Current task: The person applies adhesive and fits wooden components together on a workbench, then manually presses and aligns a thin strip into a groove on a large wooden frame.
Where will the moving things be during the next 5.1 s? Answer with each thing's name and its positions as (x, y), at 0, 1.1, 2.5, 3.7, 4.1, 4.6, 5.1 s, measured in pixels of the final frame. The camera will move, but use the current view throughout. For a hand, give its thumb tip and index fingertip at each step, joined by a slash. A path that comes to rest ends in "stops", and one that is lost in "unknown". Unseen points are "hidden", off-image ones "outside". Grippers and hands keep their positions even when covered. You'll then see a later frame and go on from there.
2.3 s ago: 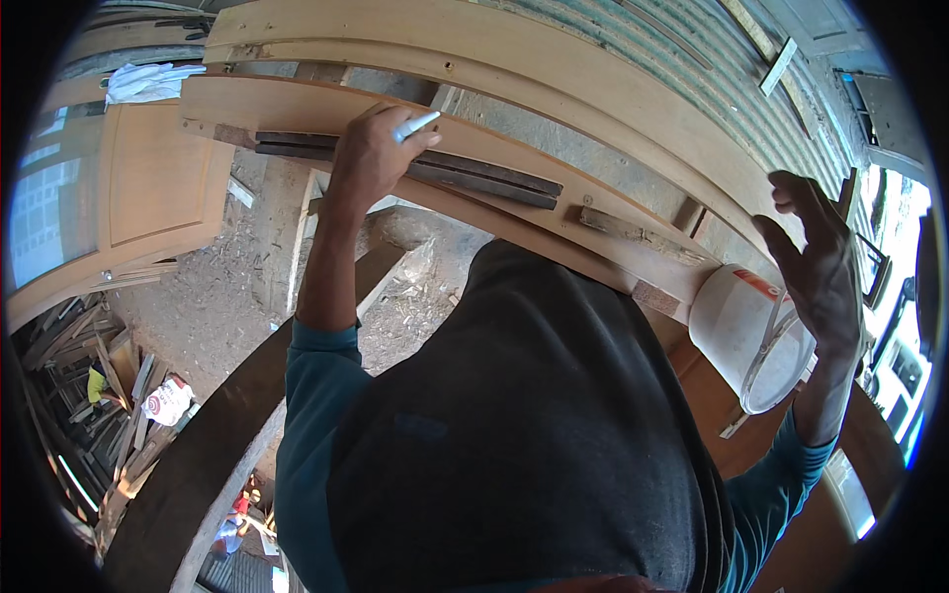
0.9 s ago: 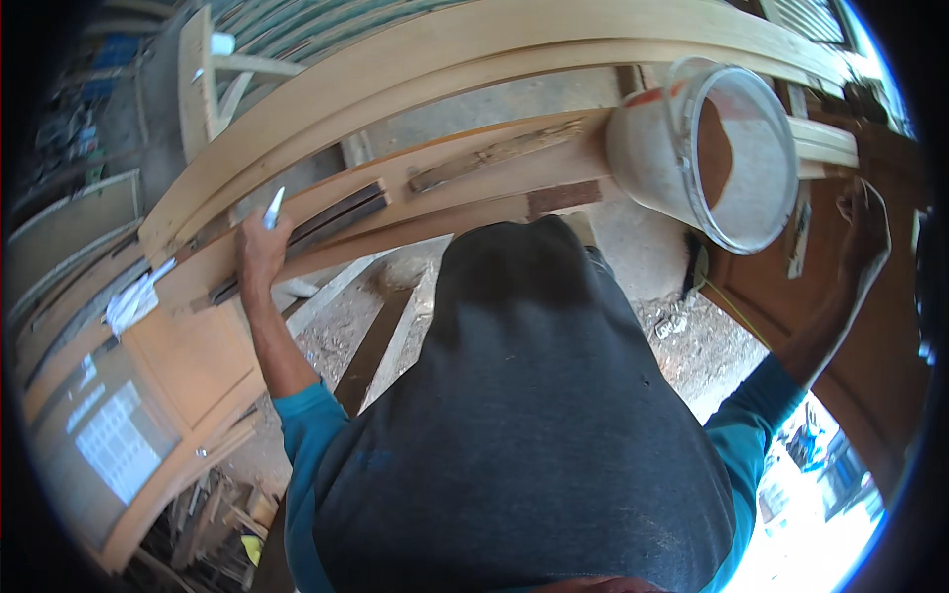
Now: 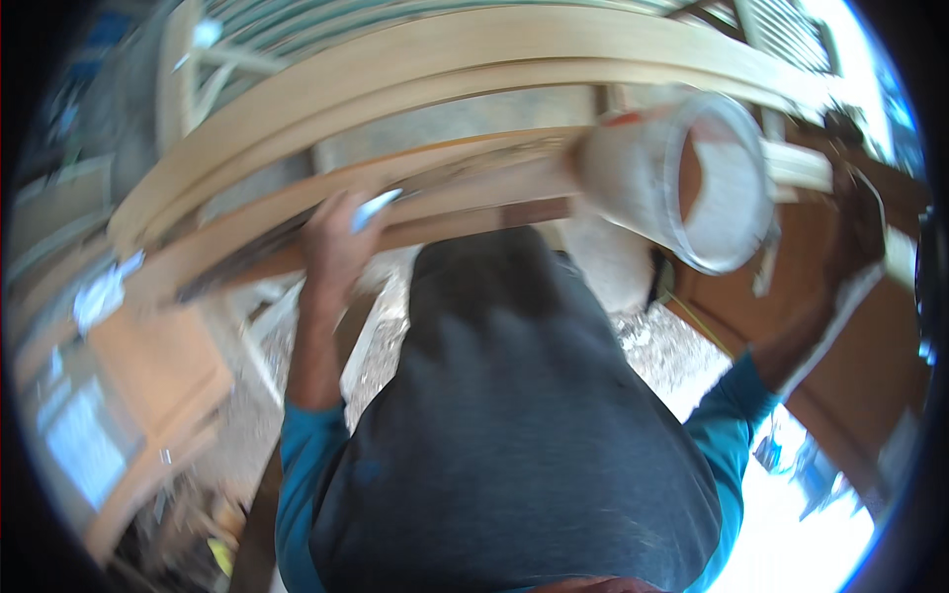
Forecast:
small white glue bottle: (372, 209) (308, 172) (330, 155) (318, 127) (298, 113) (193, 180) (227, 441)
long light wooden plank with rebated edge: (467, 62) (467, 62) (510, 49) (396, 62) (401, 40) outside (616, 86)
dark-handled metal putty knife: (770, 245) hidden (777, 54) (632, 5) outside (701, 34) (749, 131)
left hand: (383, 211)/(369, 196) (346, 148)/(327, 130) (342, 125)/(326, 134) (324, 105)/(317, 110) (302, 83)/(300, 83) (162, 140)/(150, 119) (187, 461)/(154, 414)
right hand: (852, 187)/(851, 170) (765, 105)/(762, 91) (774, 75)/(762, 68) (596, 9)/(598, 4) outside unknown

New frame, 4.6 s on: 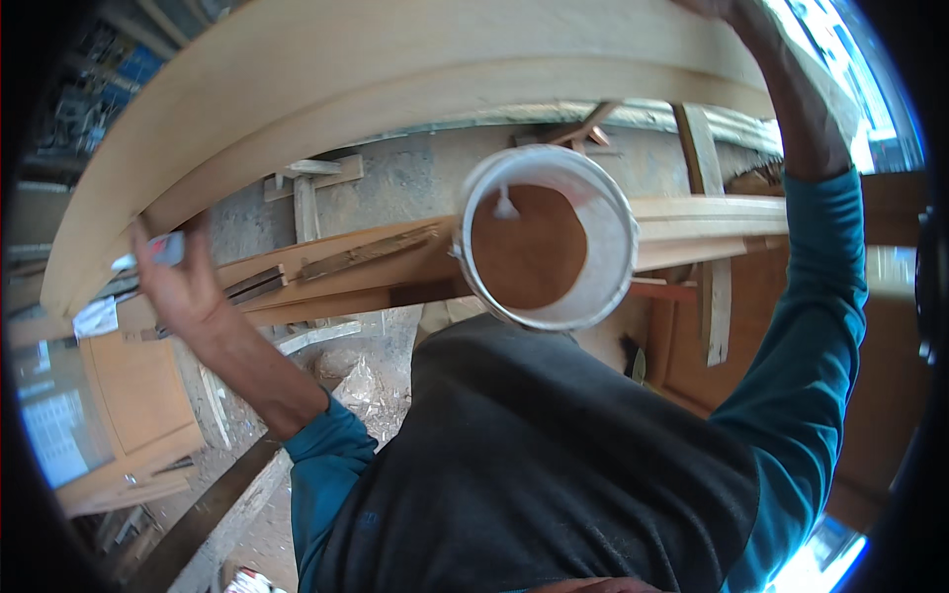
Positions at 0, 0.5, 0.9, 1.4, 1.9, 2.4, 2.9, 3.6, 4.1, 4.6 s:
small white glue bottle: (157, 252) (152, 429) (231, 481) (295, 437) (308, 413) (310, 429) (335, 220) (384, 211) (409, 207) (426, 209)
long light wooden plank with rebated edge: (385, 67) (449, 174) (444, 363) (425, 378) (417, 367) (467, 380) (460, 378) (533, 346) (431, 358) (421, 355)
dark-handled metal putty knife: (562, 104) (596, 205) (627, 368) (559, 327) (553, 309) (611, 345) (601, 406) (584, 379) (552, 385) (580, 378)
long tan wooden plank: (408, 270) (408, 270) (408, 270) (408, 270) (408, 270) (408, 270) (408, 270) (322, 291) (388, 278) (409, 282)
left hand: (140, 224)/(138, 206) (120, 423)/(110, 388) (203, 472)/(199, 439) (286, 424)/(290, 409) (307, 400)/(305, 390) (320, 421)/(317, 412) (361, 224)/(357, 209) (381, 217)/(385, 210) (428, 218)/(413, 218) (438, 221)/(416, 226)
right hand: outside (709, 283)/(812, 233) (596, 431)/(648, 342) (545, 355)/(580, 324) (544, 326)/(578, 308) (605, 339)/(605, 330) (603, 392)/(587, 384) (577, 360)/(555, 366) (586, 351)/(561, 346) (573, 365)/(580, 345)

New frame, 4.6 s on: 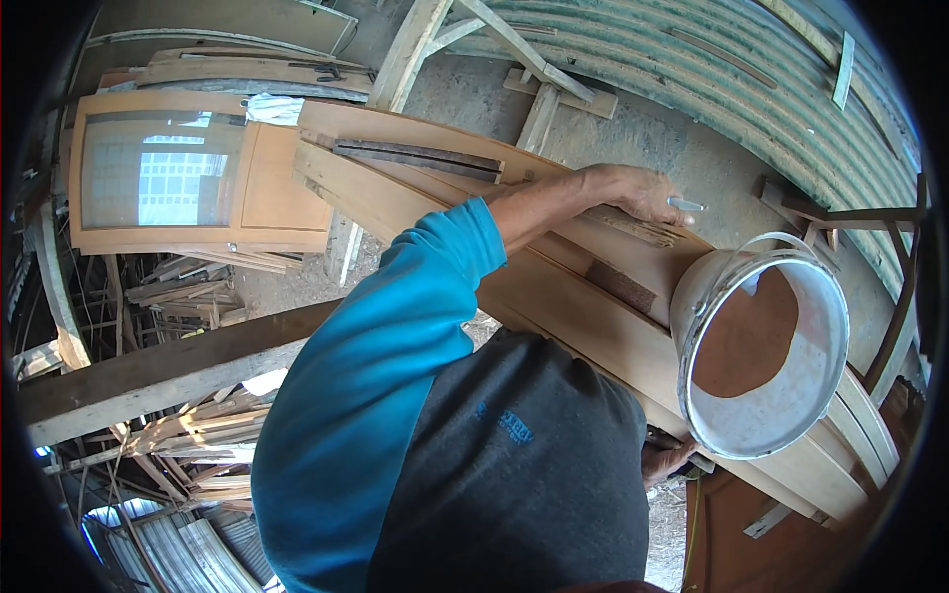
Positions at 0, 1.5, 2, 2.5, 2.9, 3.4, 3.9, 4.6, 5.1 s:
small white glue bottle: (684, 205) (734, 100) (721, 88) (738, 56) (793, 23) (780, 35) (639, 241) (534, 403) (594, 451)
long light wooden plank with rebated edge: (586, 329) (683, 198) (705, 198) (739, 225) (768, 262) (753, 244) (640, 158) stops
white plastic bucket of sawdust: (759, 350) (759, 350) (759, 350) (759, 350) (846, 146) (841, 158) (828, 169) stops
dark-handled metal putty knife: (675, 449) hidden (755, 350) (759, 341) (760, 339) (774, 353) (723, 357) hidden hidden
long tan wooden plank: (623, 255) (699, 119) (701, 119) (700, 106) stops
left hand: (689, 227)/(663, 210) (743, 113)/(718, 114) (734, 99)/(712, 102) (751, 67)/(734, 70) (806, 31)/(793, 56) (791, 41)/(779, 65) (666, 248)/(660, 251) (544, 409)/(541, 393) (604, 459)/(597, 439)
right hand: (681, 436)/(699, 423) (757, 353)/(748, 337) (775, 327)/(756, 313) (783, 318)/(759, 311) (782, 319)/(763, 313) (793, 330)/(781, 325) (711, 351)/(701, 359) (806, 309)/(820, 286) (806, 290)/(818, 265)

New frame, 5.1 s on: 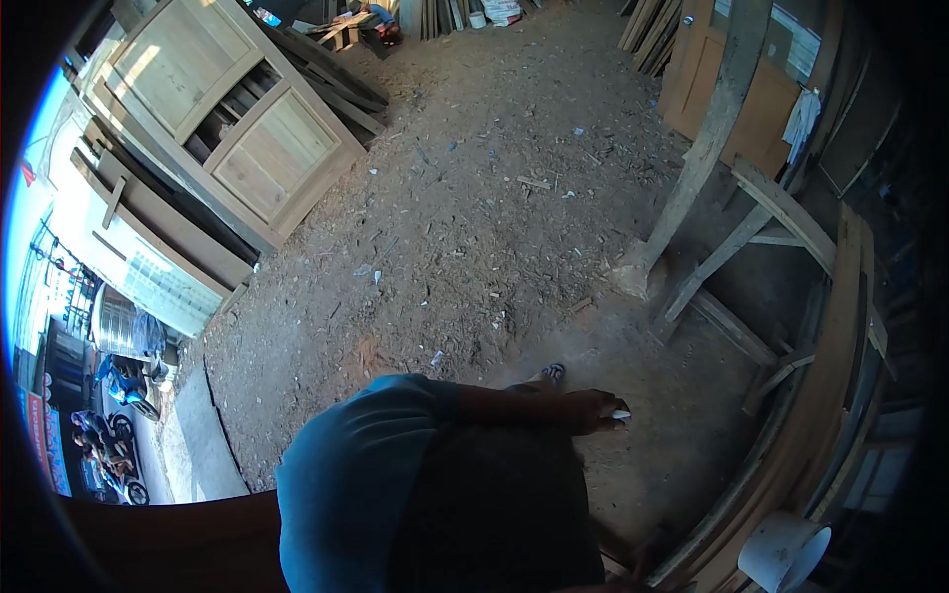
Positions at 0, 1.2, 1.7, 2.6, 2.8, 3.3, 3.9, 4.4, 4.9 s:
small white glue bottle: (618, 414) (615, 404) (665, 389) (814, 401) (831, 408) (838, 416) stops
dark-handled metal putty knife: hidden outside outside outside (695, 588) (691, 582) outside stops
left hand: (619, 427)/(625, 414) (616, 413)/(623, 404) (667, 400)/(668, 396) (807, 413)/(814, 407) (824, 420)/(830, 415) (829, 427)/(833, 422) (823, 416)/(830, 419) (820, 419)/(833, 417) (825, 316)/(815, 314)
right hand: (693, 562)/(700, 569) outside outside outside (684, 589)/outside (681, 583)/(680, 590) outside (771, 559)/(770, 560) (748, 581)/(747, 579)

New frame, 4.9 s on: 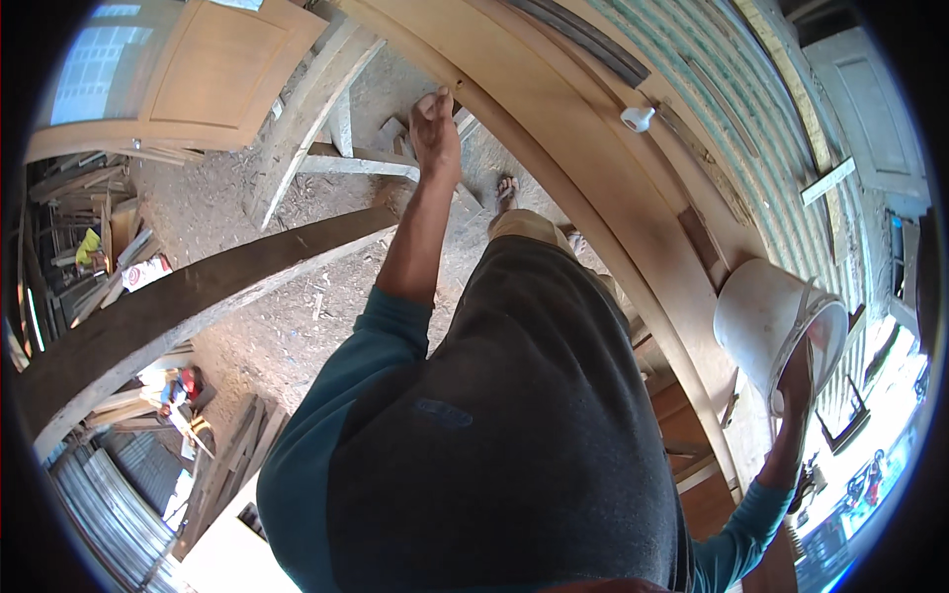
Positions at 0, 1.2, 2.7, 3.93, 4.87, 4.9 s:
left hand: (447, 89)/(444, 96) (463, 87)/(483, 99) (470, 85)/(486, 96) (457, 94)/(464, 86) (458, 81)/(474, 80) (457, 83)/(472, 81)
right hand: (785, 331)/(785, 318) (498, 105)/(506, 99) (474, 91)/(481, 82) (652, 199)/(656, 190) (532, 176)/(536, 141) (521, 172)/(526, 134)

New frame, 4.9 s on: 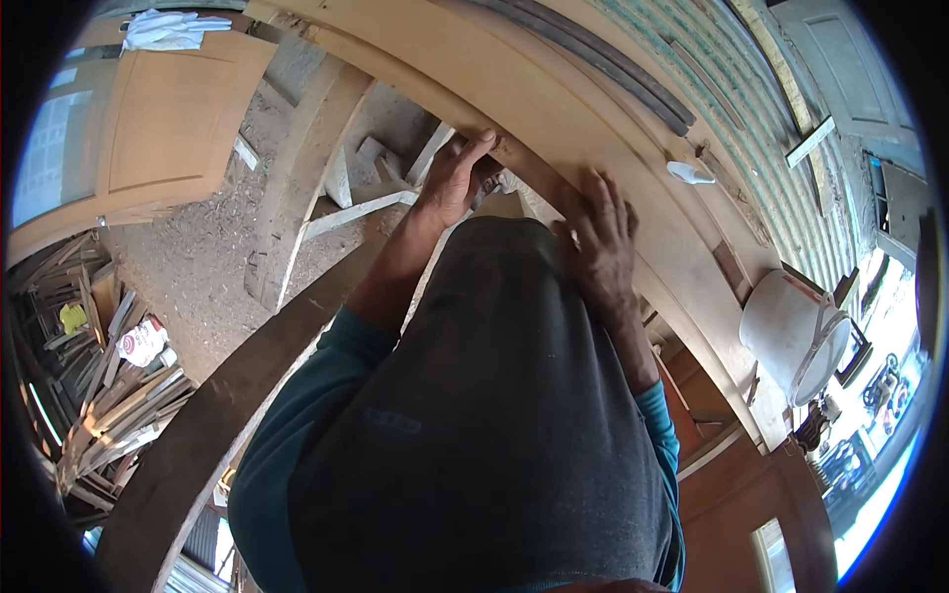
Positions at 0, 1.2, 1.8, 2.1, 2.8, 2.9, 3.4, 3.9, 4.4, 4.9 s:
left hand: (488, 134)/(498, 123) (486, 136)/(504, 130) (482, 131)/(505, 131) (482, 132)/(505, 133) (481, 134)/(494, 124) (478, 137)/(492, 127) (479, 148)/(487, 131) stops
right hand: (570, 227)/(575, 191) (518, 191)/(507, 138) (510, 192)/(503, 136) (510, 189)/(507, 134) (524, 211)/(526, 158) (521, 217)/(525, 163) (496, 204)/(500, 143) (506, 199)/(500, 156) (515, 195)/(502, 157) (512, 191)/(499, 158)

